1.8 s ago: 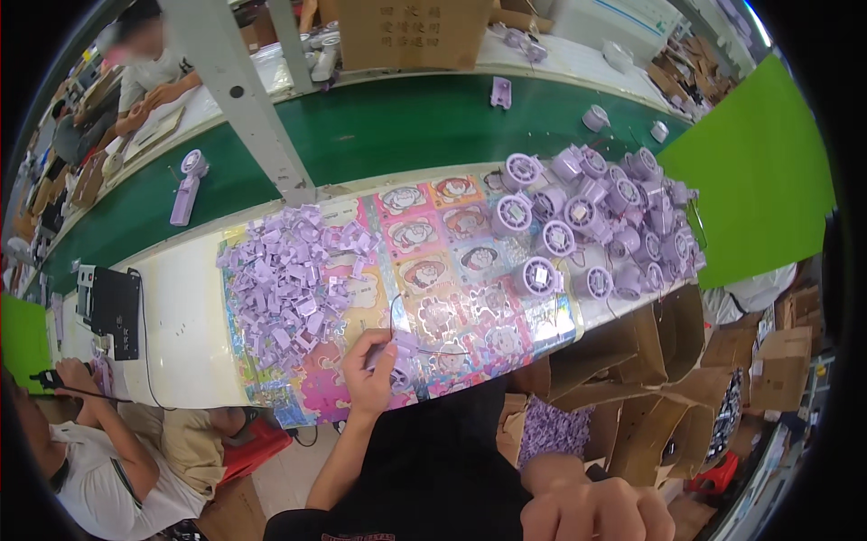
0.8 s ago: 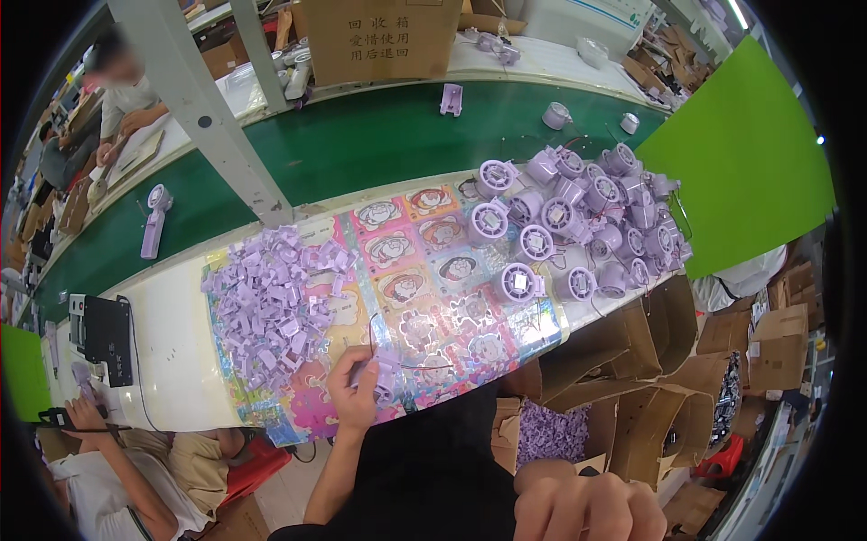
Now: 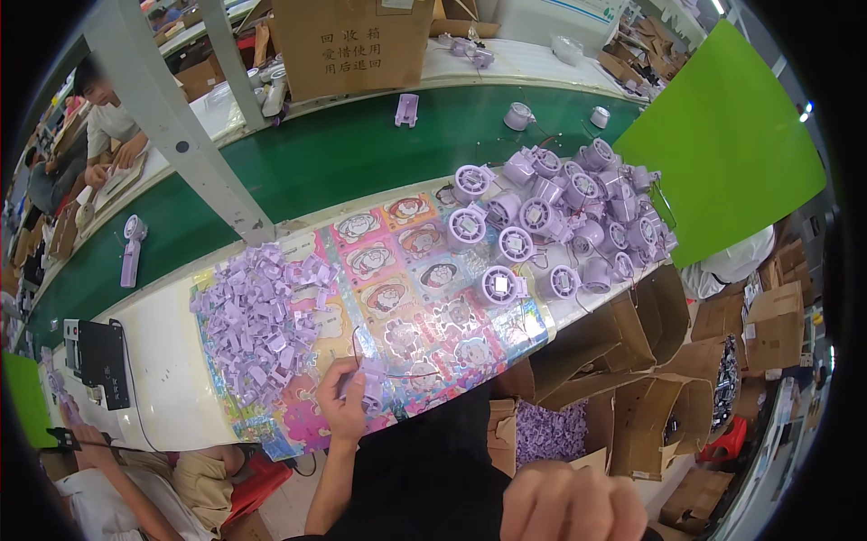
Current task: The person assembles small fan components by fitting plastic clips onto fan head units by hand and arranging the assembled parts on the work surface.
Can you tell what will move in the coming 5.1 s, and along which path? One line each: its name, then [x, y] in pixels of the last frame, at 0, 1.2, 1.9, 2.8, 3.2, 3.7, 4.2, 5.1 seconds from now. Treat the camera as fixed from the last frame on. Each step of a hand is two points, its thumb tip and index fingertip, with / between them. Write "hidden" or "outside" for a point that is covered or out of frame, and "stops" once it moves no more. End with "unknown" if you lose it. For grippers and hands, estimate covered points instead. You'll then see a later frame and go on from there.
purple fan head with wires: [368, 388] [583, 272] stops
purple fan head with wires: [515, 245] [515, 245] [515, 245] [407, 326] [353, 374] [355, 376] stops
small purple plastic clip: hidden hidden hidden hidden hidden [316, 278] [363, 325] [382, 355]
left hand: [359, 375]/[358, 368] [362, 349]/[365, 344] [482, 289]/[487, 266] [421, 335]/[402, 289] [369, 381]/[343, 349] [372, 382]/[346, 351] [375, 381]/[347, 350] [380, 386]/[355, 359]
right hand: outside [589, 268]/[577, 270] [561, 280]/[585, 268] [532, 300]/[549, 279] [378, 329]/[371, 306] [317, 315]/[301, 276] [369, 348]/[358, 310] [392, 369]/[380, 345]

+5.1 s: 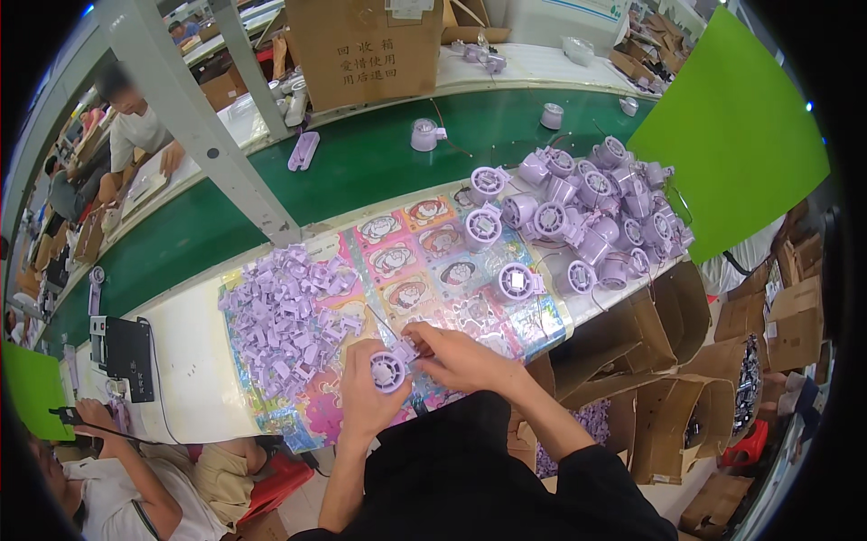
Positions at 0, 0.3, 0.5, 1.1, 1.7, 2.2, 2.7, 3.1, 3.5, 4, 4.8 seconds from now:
purple fan head with wires: [387, 372] [393, 376] [396, 379] [411, 310] [383, 309] [388, 300] [453, 323] [494, 336] [483, 351] [457, 346] [419, 157]
purple fan handle shell: [303, 150] [303, 150] [303, 150] [303, 150] [271, 161] [285, 274] [406, 348] [424, 351] [461, 352] [460, 351] [416, 153]
small purple plastic clip: [410, 348] [410, 352] [410, 353] [413, 280] [397, 288] hidden hidden hidden hidden hidden hidden
left hand: [407, 378]/[384, 351] [416, 379]/[394, 358] [400, 357]/[396, 352] [231, 252]/[228, 244] [262, 183]/[248, 158] [271, 338]/[235, 307] [401, 380]/[370, 341] [384, 385]/[414, 354] [417, 373]/[421, 333] [422, 359]/[417, 325] [403, 180]/[390, 177]
right hand: [420, 362]/[409, 337] [417, 361]/[412, 339] [412, 365]/[406, 342] [422, 268]/[416, 267] [408, 281]/[413, 279] [378, 321]/[389, 274] [449, 347]/[451, 303] [481, 359]/[478, 330] [476, 379]/[457, 352] [468, 369]/[430, 346] [430, 294]/[452, 258]

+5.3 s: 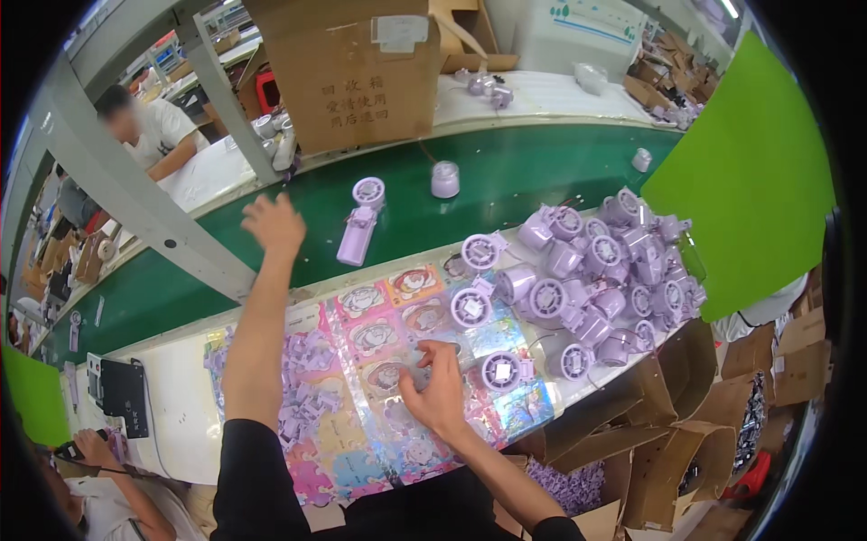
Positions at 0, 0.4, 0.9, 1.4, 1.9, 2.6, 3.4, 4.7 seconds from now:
purple fan head with wires: [379, 192] [398, 180] [418, 168] [430, 211] [388, 257] [340, 479] [380, 484] [413, 434]
purple fan head with wires: [444, 179] [444, 179] [427, 197] [421, 244] [412, 313] stops
small purple plastic clip: hidden hidden hidden hidden hidden [339, 387] [373, 448] [427, 404]
left hand: [296, 212]/[276, 203] [365, 161]/[355, 154] [442, 186]/[417, 153] [438, 236]/[433, 195] [406, 253]/[400, 240] [358, 491]/[333, 442] [297, 447]/[379, 427] [414, 403]/[415, 403]
right hand: [407, 371]/[423, 349] [405, 374]/[420, 348] [400, 376]/[412, 353] [399, 374]/[411, 351] [405, 366]/[414, 348] [339, 397]/[339, 380] [381, 455]/[374, 438] [432, 424]/[438, 396]

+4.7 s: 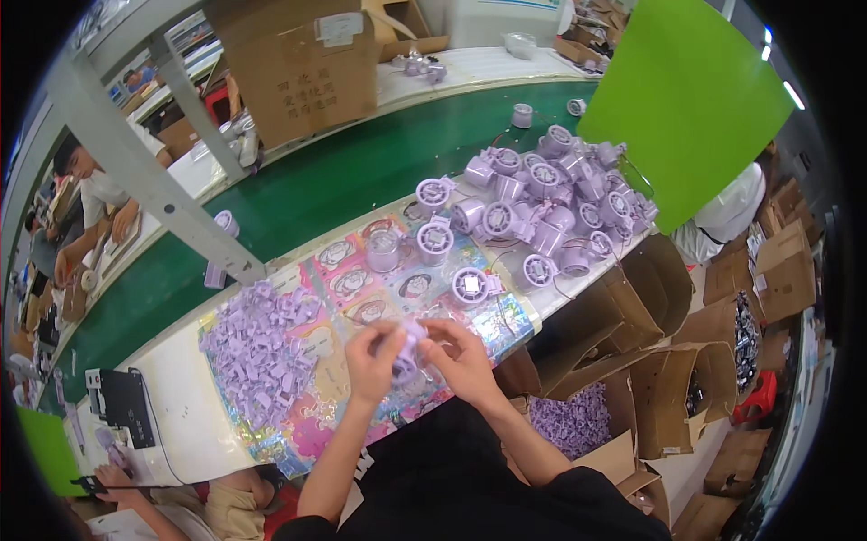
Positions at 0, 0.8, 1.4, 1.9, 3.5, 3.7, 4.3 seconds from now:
purple fan head with wires: [404, 360] [408, 311] [412, 287] stops
purple fan head with wires: [383, 249] [357, 259] [361, 395] [356, 395] [363, 417] [367, 419] [445, 306]
small purple plastic clip: [412, 331] [428, 297] hidden hidden hidden hidden hidden
small purple plastic clip: hidden hidden hidden [319, 311] [363, 383] [369, 385] [467, 270]
left hand: [400, 331]/[400, 333] [377, 259]/[355, 240] [375, 392]/[356, 372] [371, 390]/[349, 371] [351, 391]/[355, 381] [354, 392]/[358, 385] [390, 318]/[387, 296]
right hand: [420, 348]/[420, 323] [421, 329]/[436, 317] [416, 324]/[420, 317] [330, 315]/[321, 303] [369, 391]/[361, 369] [372, 397]/[364, 375] [470, 264]/[460, 254]

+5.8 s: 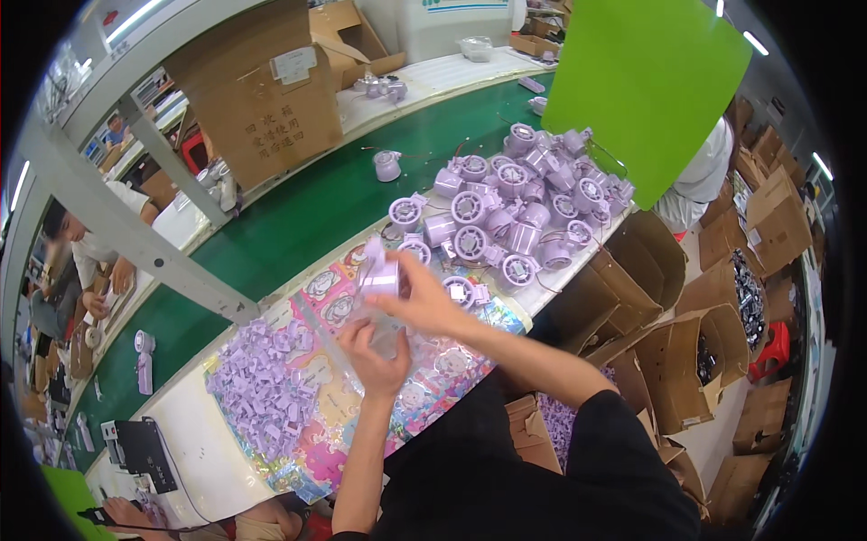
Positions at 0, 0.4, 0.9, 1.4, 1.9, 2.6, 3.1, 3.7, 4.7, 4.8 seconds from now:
purple fan head with wires: [381, 277] [432, 176] [431, 193] hidden hidden hidden hidden [440, 199] stops
purple fan head with wires: [387, 165] [387, 165] [387, 165] [317, 178] [268, 218] [269, 442] [290, 434] [335, 420] [347, 425] [355, 426]
small purple plastic clip: hidden hidden hidden hidden hidden hidden [325, 331] [345, 326] [362, 404] [370, 409]
left hand: [397, 332]/[367, 324] [403, 326]/[397, 315] [403, 326]/[399, 316] [411, 333]/[404, 322] [417, 327]/[412, 318] [359, 407]/[342, 400] [383, 409]/[338, 389] [376, 419]/[347, 396] [371, 428]/[347, 405] [378, 430]/[354, 408]
right hand: [370, 302]/[380, 257] [428, 191]/[436, 159] [434, 201]/[447, 176] [370, 193]/[367, 174] [324, 222]/[314, 201] [332, 385]/[340, 373] [340, 339]/[328, 316] [363, 332]/[350, 320] [373, 413]/[355, 401] [375, 408]/[356, 398]

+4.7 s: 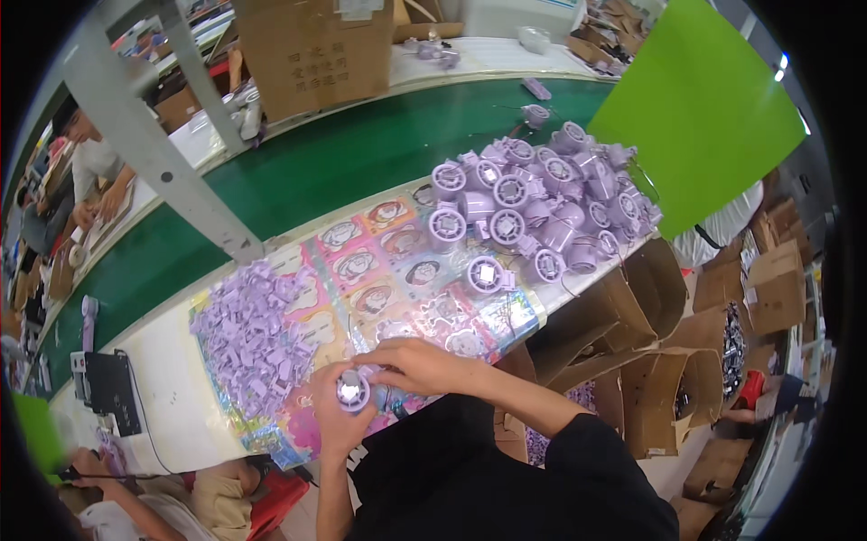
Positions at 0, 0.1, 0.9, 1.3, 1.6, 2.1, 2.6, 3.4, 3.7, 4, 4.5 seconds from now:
purple fan head with wires: [352, 391] [360, 394] [376, 397] [403, 381] [573, 231] [591, 195] stops
small purple plastic clip: [366, 369] [375, 376] [379, 374] [417, 346] [598, 237] [609, 205] hidden hidden hidden hidden hidden
left hand: [369, 395]/[349, 367] [376, 399]/[357, 372] [365, 380]/[366, 379] [375, 365]/[378, 354] [368, 358]/[367, 356] unknown
right hand: [376, 380]/[358, 364] [380, 376]/[361, 361] [383, 383]/[377, 365] [423, 353]/[417, 340] [603, 242]/[607, 232] [609, 210]/[614, 199] [615, 226]/[624, 220] [576, 273]/[607, 273] [574, 259]/[602, 256] [571, 257]/[594, 255] [576, 275]/[592, 253]

